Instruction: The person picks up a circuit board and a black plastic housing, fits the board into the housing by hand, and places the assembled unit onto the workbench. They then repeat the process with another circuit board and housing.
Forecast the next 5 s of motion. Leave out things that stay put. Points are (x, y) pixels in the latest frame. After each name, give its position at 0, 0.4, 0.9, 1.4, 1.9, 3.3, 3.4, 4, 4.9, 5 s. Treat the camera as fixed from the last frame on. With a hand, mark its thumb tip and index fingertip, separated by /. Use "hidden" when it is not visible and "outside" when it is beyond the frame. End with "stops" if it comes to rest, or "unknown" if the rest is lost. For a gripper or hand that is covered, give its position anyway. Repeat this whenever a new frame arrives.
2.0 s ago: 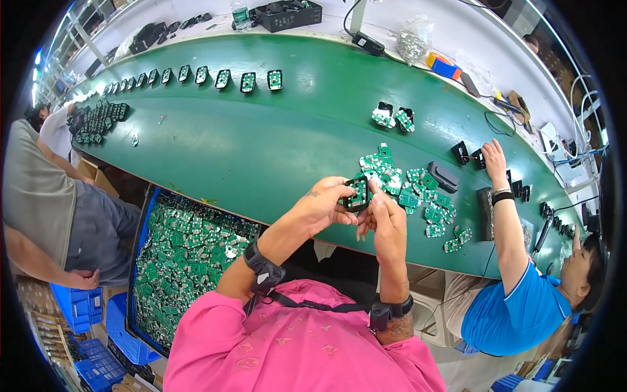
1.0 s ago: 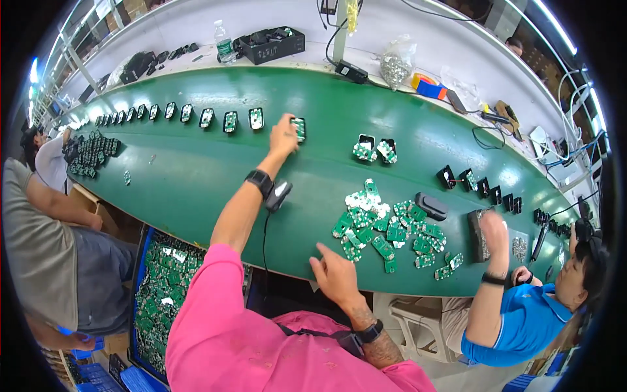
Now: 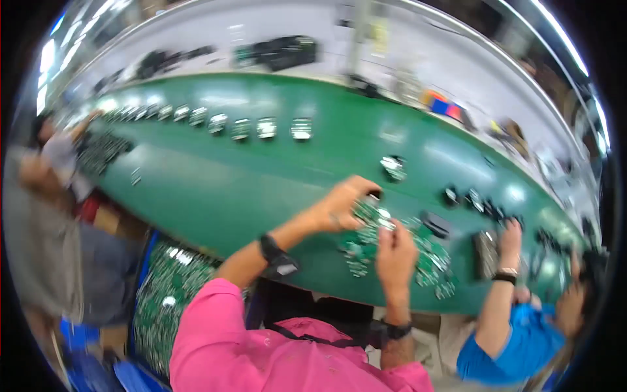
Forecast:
black plastic housing: (368, 203) (354, 251) (352, 262) (356, 268) (353, 272) stops
green circuit board: (372, 213) (375, 248) (365, 270) (362, 280) (353, 279) (357, 283) (356, 283) (366, 281) (359, 284) (358, 284)
left hand: (367, 223)/(380, 189) (357, 269)/(357, 231) (351, 282)/(355, 243) (355, 289)/(362, 252) (346, 288)/(359, 254) (348, 291)/(356, 260) (348, 290)/(355, 260) (345, 292)/(363, 269) (346, 294)/(361, 259) (346, 293)/(361, 260)
right hand: (384, 235)/(387, 231) (369, 260)/(372, 265) (362, 280)/(367, 293) (373, 282)/(375, 271) (349, 296)/(348, 287) (356, 302)/(357, 302) (358, 300)/(359, 301) (361, 295)/(366, 295) stops

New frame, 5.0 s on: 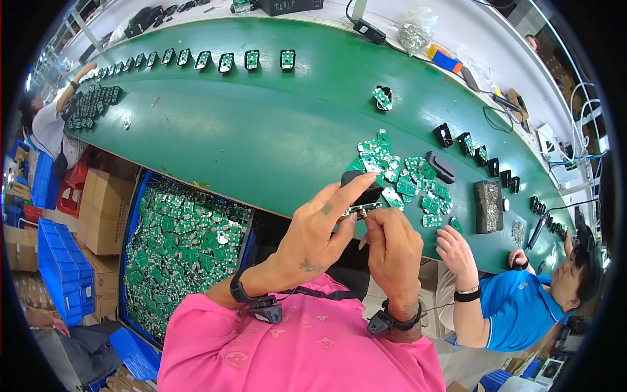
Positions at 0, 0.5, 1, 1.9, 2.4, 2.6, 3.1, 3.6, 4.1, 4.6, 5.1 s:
black plastic housing: (361, 189) (362, 197) (340, 202) (286, 211) (300, 227) (284, 209) (318, 212) (321, 213) (311, 213) (287, 190) (312, 87)
green circuit board: (362, 209) (370, 217) (342, 219) (308, 220) (310, 227) (290, 220) (321, 212) (321, 213) (311, 212) (287, 189) (312, 87)
left hand: (349, 218)/(365, 175) (350, 223)/(375, 187) (348, 226)/(367, 193) (306, 192)/(310, 172) (327, 219)/(334, 188) (300, 226)/(304, 186) (324, 219)/(327, 194) (322, 215)/(326, 197) (317, 211)/(320, 194) (299, 190)/(301, 176) (314, 86)/(317, 82)
right hand: (371, 219)/(371, 219) (369, 227)/(373, 224) (364, 222)/(363, 221) (340, 201)/(346, 201) (349, 205)/(351, 214) (326, 214)/(331, 222) (343, 213)/(349, 222) (340, 215)/(348, 222) (334, 209)/(335, 190) (312, 186)/(314, 168) (349, 113)/(364, 109)

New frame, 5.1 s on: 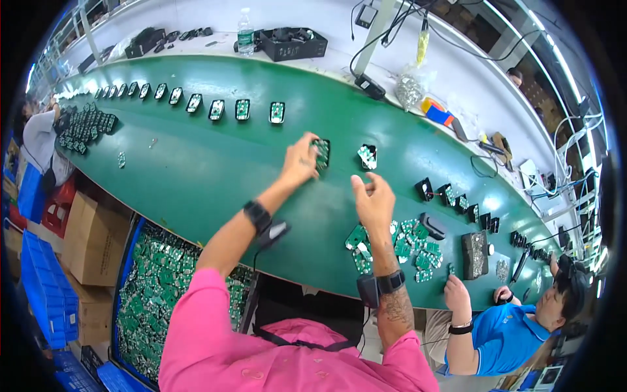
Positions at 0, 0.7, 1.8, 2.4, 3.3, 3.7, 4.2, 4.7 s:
black plastic housing: (319, 154) (293, 127) stops
green circuit board: (319, 154) (293, 127) stops
black plastic housing: (367, 157) (355, 166) (338, 262) (349, 283) (366, 306) (372, 307) (364, 297) (349, 286)
green circuit board: (366, 157) (354, 166) (351, 271) (364, 289) (369, 319) (375, 319) (365, 306) (356, 295)
left hand: (318, 150)/(321, 145) (336, 165)/(330, 153) (341, 276)/(340, 241) (348, 296)/(347, 254) (355, 322)/(366, 272) (354, 323)/(371, 274) (351, 317)/(358, 277) (350, 301)/(351, 268)
right hand: (352, 181)/(365, 175) (352, 183)/(361, 180) (357, 279)/(357, 276) (363, 296)/(362, 295) (370, 325)/(375, 322) (374, 324)/(377, 324) (366, 318)/(367, 317) (367, 286)/(368, 284)

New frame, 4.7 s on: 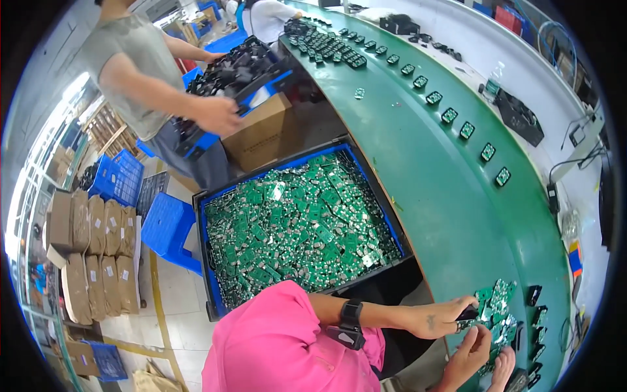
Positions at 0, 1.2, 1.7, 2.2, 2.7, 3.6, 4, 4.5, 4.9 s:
black plastic housing: (467, 314) (466, 313) (458, 321) (460, 317) (466, 318) (502, 251) (509, 200) (510, 190) (510, 190)
green circuit board: (466, 324) (465, 319) (457, 320) (460, 316) (467, 317) (504, 250) (509, 199) (510, 190) (510, 190)
black plastic housing: (533, 295) (533, 295) (533, 295) (533, 295) (533, 295) (533, 295) (533, 295) (533, 295) (540, 254)
left hand: (454, 328)/(474, 305) (447, 316)/(475, 302) (452, 314)/(464, 303) (452, 311)/(462, 301) (458, 312)/(472, 302) (495, 244)/(495, 253) (507, 195)/(507, 191) (522, 296)/(536, 267) (520, 264)/(526, 242)
right hand: (475, 325)/(473, 326) (459, 335)/(453, 339) (450, 328)/(445, 336) (455, 324)/(453, 329) (464, 319)/(469, 309) (464, 309)/(470, 303) (444, 304)/(449, 305) (446, 307)/(450, 308) (489, 307)/(498, 308)

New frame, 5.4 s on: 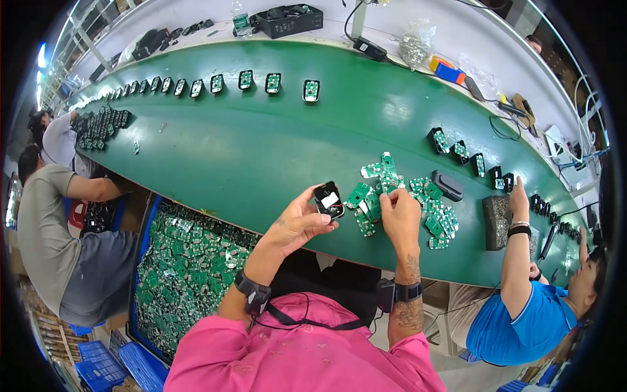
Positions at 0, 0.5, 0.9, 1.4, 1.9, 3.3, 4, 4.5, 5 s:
black plastic housing: (328, 200) (335, 215) (339, 218) (334, 240) (337, 253) (340, 252) (343, 250) (338, 250) (342, 255)
green circuit board: (389, 188) (370, 211) (373, 213) (378, 208) (358, 228) (347, 262) (342, 259) (346, 256) (351, 262)
left hand: (328, 218)/(331, 187) (336, 232)/(340, 202) (339, 232)/(343, 206) (336, 258)/(350, 220) (334, 273)/(347, 233) (335, 278)/(344, 225) (339, 268)/(348, 230) (333, 267)/(337, 224) (331, 273)/(352, 236)
right hand: (384, 197)/(390, 202) (379, 227)/(383, 222) (378, 230)/(381, 225) (384, 227)/(387, 222) (376, 234)/(380, 231) (362, 262)/(363, 262) (352, 264)/(345, 258) (358, 265)/(358, 265) (358, 275)/(359, 273)

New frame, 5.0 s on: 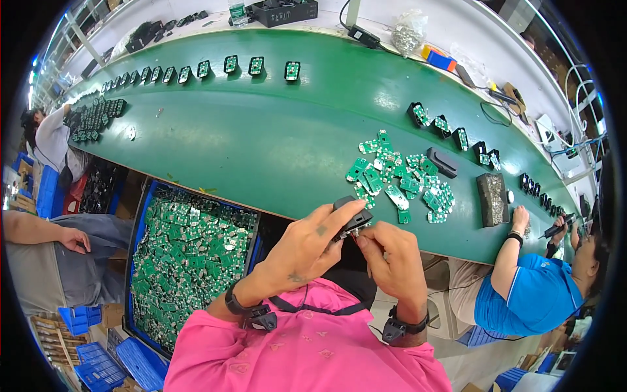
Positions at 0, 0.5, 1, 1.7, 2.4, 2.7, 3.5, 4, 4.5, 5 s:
black plastic housing: (351, 213) (350, 213) (343, 209) (356, 227) (355, 233) (351, 233) (343, 224) (354, 234) (321, 98) (306, 75)
green circuit board: (357, 228) (353, 224) (351, 223) (364, 246) (357, 236) (354, 233) (354, 233) (355, 232) (321, 97) (306, 74)
left hand: (336, 241)/(356, 200) (338, 240)/(352, 199) (342, 236)/(345, 193) (355, 240)/(357, 199) (340, 241)/(352, 208) (342, 236)/(350, 210) (335, 225)/(342, 210) (348, 227)/(355, 210) (318, 96)/(320, 93) (364, 100)/(357, 74)
right hand: (363, 242)/(365, 239) (359, 231)/(360, 235) (361, 228)/(361, 222) (371, 236)/(368, 237) (364, 240)/(365, 245) (361, 235)/(364, 242) (340, 238)/(344, 231) (362, 231)/(366, 206) (349, 214)/(357, 200) (346, 226)/(347, 222)

